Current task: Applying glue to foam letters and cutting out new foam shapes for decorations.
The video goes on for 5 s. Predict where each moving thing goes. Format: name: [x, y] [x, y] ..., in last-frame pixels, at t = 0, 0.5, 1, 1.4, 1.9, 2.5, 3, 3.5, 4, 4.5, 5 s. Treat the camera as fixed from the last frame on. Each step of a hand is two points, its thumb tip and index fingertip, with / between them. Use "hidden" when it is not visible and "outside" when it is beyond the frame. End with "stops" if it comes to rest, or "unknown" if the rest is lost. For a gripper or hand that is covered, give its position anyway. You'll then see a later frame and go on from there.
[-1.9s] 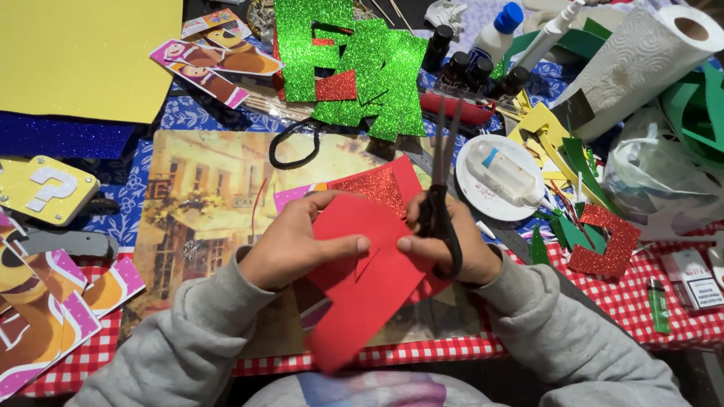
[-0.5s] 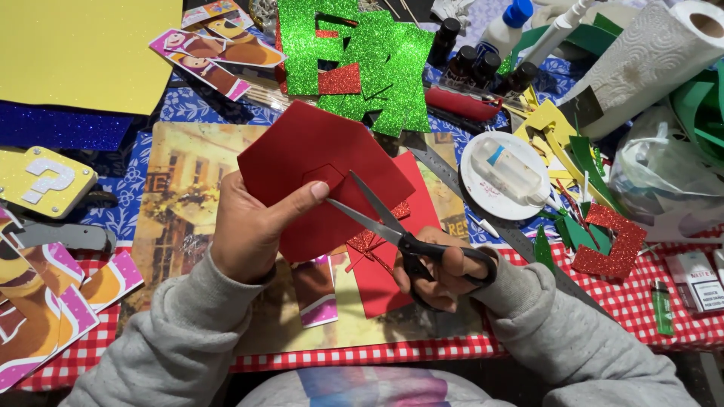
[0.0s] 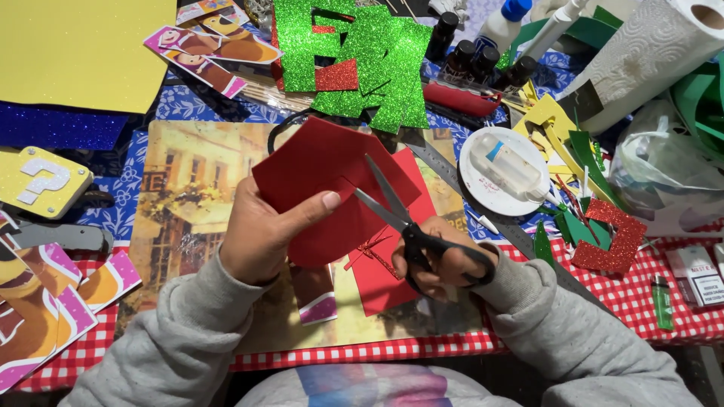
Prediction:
red foam letter cutout: [326, 187] [326, 190] [325, 189] [326, 188] [329, 191] [328, 192] [323, 188] [369, 251] [389, 193] [330, 207] [303, 165]
black-handled scissors: [408, 231] [395, 231] [395, 231] [393, 231] [395, 232] [394, 233] [420, 242] [431, 199] [488, 182] [477, 192] [401, 254]
left hand: [331, 198]/[329, 165] [332, 200]/[330, 170] [331, 200]/[332, 170] [333, 200]/[332, 171] [335, 202]/[333, 175] [336, 205]/[334, 176] [329, 200]/[325, 174] [365, 270]/[365, 223] [375, 245]/[349, 225] [345, 218]/[342, 201] [287, 174]/[278, 151]
right hand: [452, 262]/[404, 272] [419, 282]/[397, 261] [425, 278]/[403, 268] [421, 276]/[406, 267] [413, 279]/[401, 265] [410, 283]/[404, 269] [442, 278]/[420, 273] [402, 253]/[413, 219] [434, 230]/[429, 194] [431, 241]/[436, 209] [446, 287]/[395, 292]

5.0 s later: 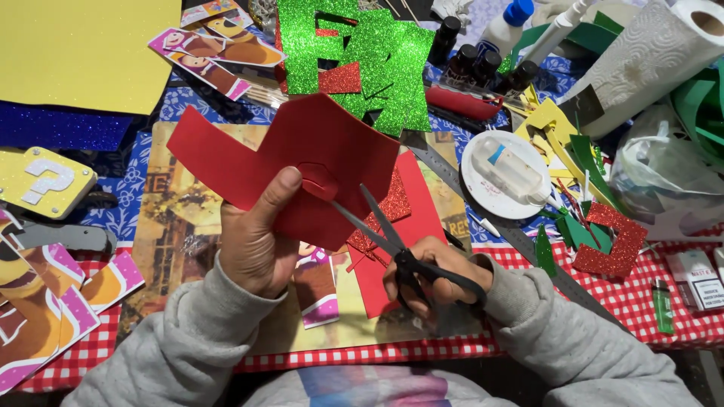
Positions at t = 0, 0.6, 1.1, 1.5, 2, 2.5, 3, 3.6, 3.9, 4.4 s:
red foam letter cutout: [305, 167] [317, 182] [319, 180] [319, 180] [323, 183] [322, 182] [315, 193] stops
black-handled scissors: [403, 257] [393, 240] [391, 237] [390, 235] [392, 235] [393, 237] [406, 235] stops
left hand: [290, 176]/[281, 153] [318, 190]/[310, 176] [323, 192]/[313, 182] [322, 192]/[313, 181] [326, 195]/[318, 185] [326, 193]/[317, 186] [340, 206]/[332, 191] [340, 214]/[323, 175] stops
right hand: [448, 290]/[396, 295] [412, 290]/[384, 266] [408, 284]/[383, 259] [400, 284]/[385, 261] [401, 282]/[387, 263] [401, 283]/[385, 263] [435, 279]/[412, 264] [429, 281]/[410, 266] [427, 285]/[411, 267] [423, 284]/[414, 267]

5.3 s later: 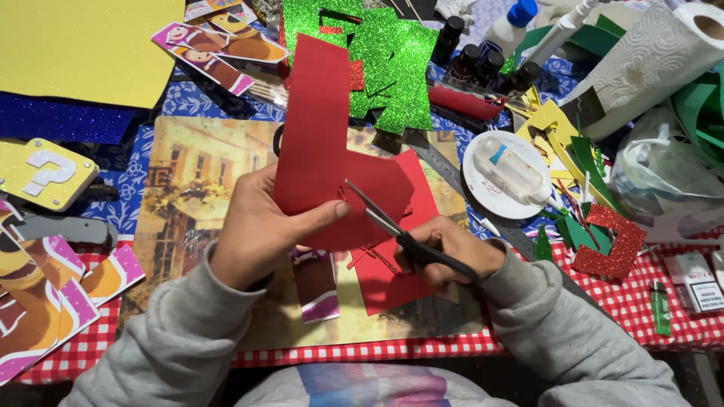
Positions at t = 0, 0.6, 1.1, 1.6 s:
left hand: [340, 204]/[337, 174] [341, 231]/[346, 189] stops

